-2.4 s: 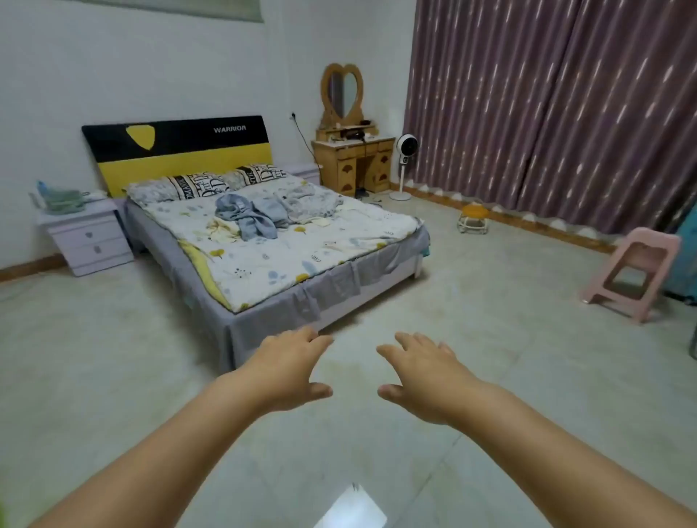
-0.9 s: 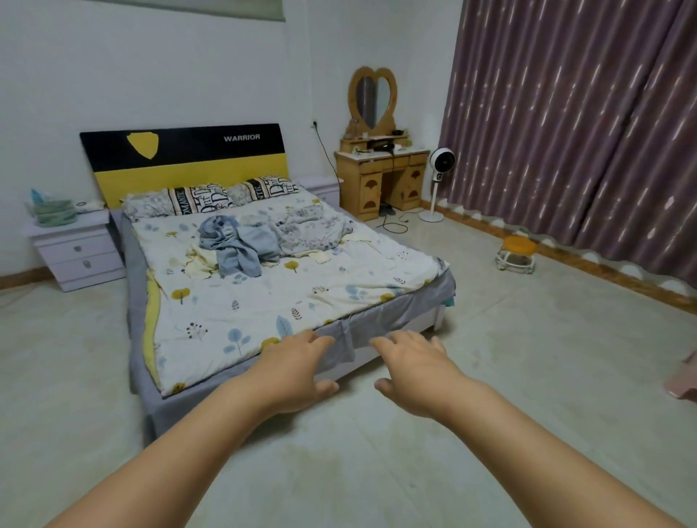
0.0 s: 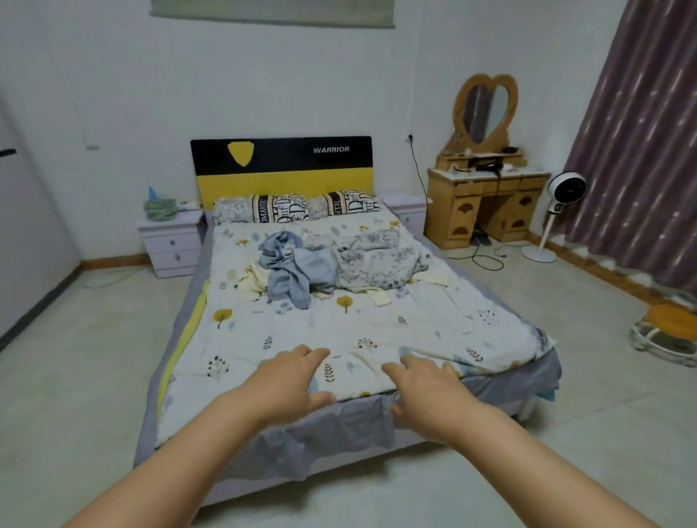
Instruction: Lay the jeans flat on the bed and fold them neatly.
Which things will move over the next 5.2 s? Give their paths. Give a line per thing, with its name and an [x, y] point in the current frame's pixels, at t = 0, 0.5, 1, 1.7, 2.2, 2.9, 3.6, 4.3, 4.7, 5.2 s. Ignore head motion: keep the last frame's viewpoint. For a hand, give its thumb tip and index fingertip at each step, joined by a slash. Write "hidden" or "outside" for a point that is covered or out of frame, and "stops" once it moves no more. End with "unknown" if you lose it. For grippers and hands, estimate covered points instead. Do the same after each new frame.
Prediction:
light blue jeans: [294, 268] [294, 268] [294, 268] [294, 268] [294, 268] [294, 262] [296, 266] [312, 280] [308, 286] [306, 275]
left hand: [337, 391]/[332, 342] [371, 315]/[360, 291] [404, 273]/[390, 259] [354, 242]/[346, 238] [338, 232]/[332, 234] [307, 250]/[298, 244] [311, 266]/[311, 263] [311, 270]/[302, 264] [301, 273]/[299, 255] [296, 249]/[297, 242]
right hand: [392, 392]/[382, 363] [401, 312]/[400, 297] [415, 270]/[411, 262] [375, 239]/[373, 236] [356, 228]/[353, 229] [314, 258]/[310, 242] [332, 275]/[327, 269] [343, 285]/[339, 280] [332, 270]/[329, 273] [321, 260]/[320, 258]

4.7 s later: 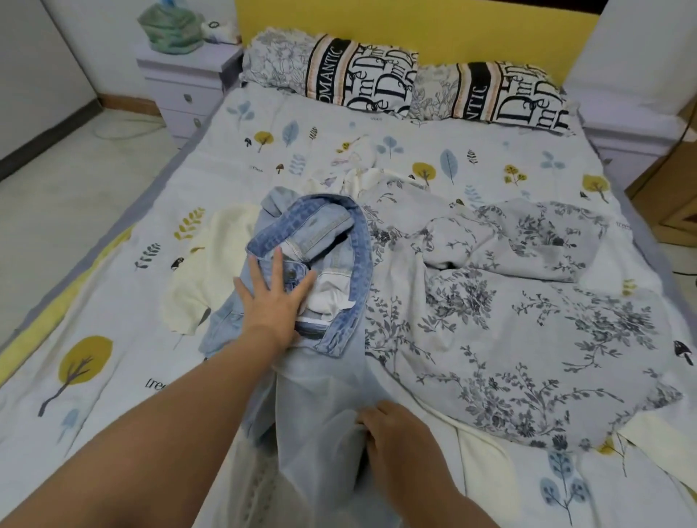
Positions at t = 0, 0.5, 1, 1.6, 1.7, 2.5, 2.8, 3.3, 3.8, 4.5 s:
light blue jeans: [316, 343] [307, 334] [299, 355] [310, 350] [304, 350] [353, 466] outside hidden hidden outside
left hand: [296, 324]/[309, 266] [256, 309]/[249, 305] [189, 334]/[168, 328] [202, 21]/outside outside unknown
right hand: [364, 421]/[352, 415] [345, 349]/[354, 324] [352, 254]/[327, 247] [411, 188]/[372, 134] [445, 244]/[415, 173] unknown

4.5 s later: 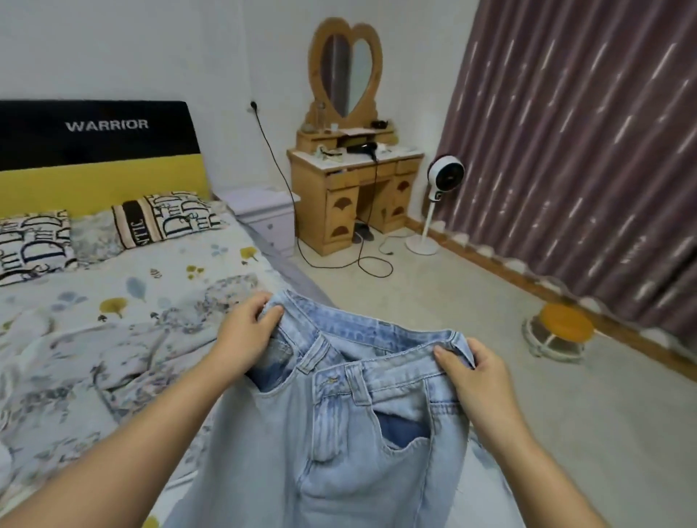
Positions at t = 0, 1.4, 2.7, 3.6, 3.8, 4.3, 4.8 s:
light blue jeans: [343, 435] [380, 430] [356, 438] [321, 470] [288, 499] [253, 508] [217, 509]
left hand: [279, 306]/[277, 321] [382, 382]/[382, 380] [348, 416]/[336, 397] [214, 508]/[211, 514] outside outside outside/[18, 526]
right hand: [432, 348]/[435, 360] [412, 397]/[410, 391] [367, 405]/[379, 381] [279, 487]/[275, 482] [235, 519]/[228, 507] outside/[157, 505] [201, 429]/[198, 410]

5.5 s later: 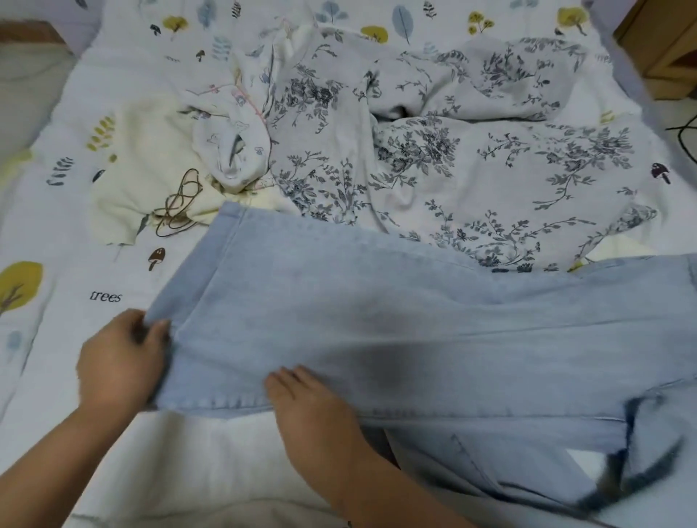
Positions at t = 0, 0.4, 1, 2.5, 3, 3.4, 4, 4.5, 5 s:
light blue jeans: [457, 365] [469, 379] [524, 398] [531, 413] [535, 437] [487, 429] [488, 423] [474, 373] [460, 361]
left hand: [163, 321]/[151, 340] [278, 381]/[262, 348] [394, 424]/[407, 403] outside/[331, 499] outside outside outside [267, 428]/[250, 410] [185, 381]/[169, 365]
right hand: [288, 414]/[273, 406] [345, 374]/[365, 330] [417, 462]/[425, 412] outside outside outside outside [500, 390]/[511, 373] [511, 376]/[512, 357]

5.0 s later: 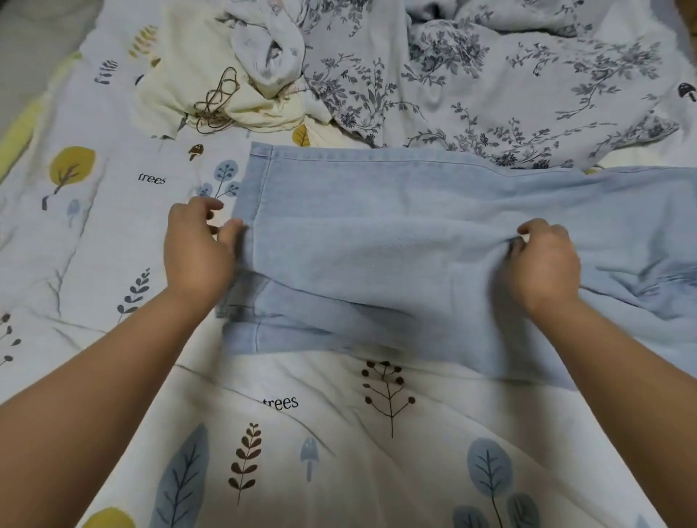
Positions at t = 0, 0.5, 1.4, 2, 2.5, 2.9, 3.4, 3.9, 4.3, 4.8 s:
light blue jeans: [474, 261] [474, 266] [458, 279] [462, 297] [454, 281] [458, 282] [458, 281] [458, 281] [458, 281] [472, 289]
left hand: [235, 215]/[220, 205] [238, 314]/[232, 318] [161, 383]/[174, 389] [228, 325]/[218, 341] [183, 288]/[152, 265] [304, 435]/[299, 395] [375, 342]/[384, 328] [572, 319]/[565, 310] [690, 369]/[668, 355] [643, 373]/[645, 348]
right hand: [524, 240]/[525, 229] [408, 340]/[394, 319] [380, 416]/[376, 415] [422, 298]/[427, 263] [386, 286]/[398, 244] [394, 373]/[412, 332] [471, 377]/[458, 359] [682, 371]/[647, 353] outside outside

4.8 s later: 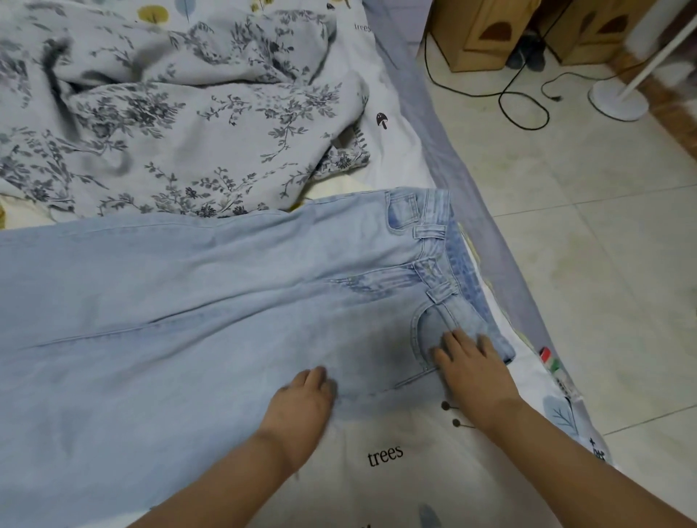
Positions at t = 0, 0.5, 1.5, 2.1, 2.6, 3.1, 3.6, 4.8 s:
light blue jeans: [240, 332] [216, 297] [245, 311] [266, 321] [275, 319] [249, 323] [238, 323] [228, 310]
left hand: [321, 400]/[335, 370] [253, 221]/[246, 228] [250, 217]/[235, 228] [303, 244]/[298, 234] [252, 280]/[253, 272] [88, 346]/[85, 341] outside outside
right hand: [447, 381]/[427, 337] [409, 192]/[426, 193] [417, 213]/[434, 233] [419, 236]/[441, 206] [364, 270]/[371, 252] [240, 304]/[231, 271] [127, 286]/[144, 292] [166, 345]/[145, 323]

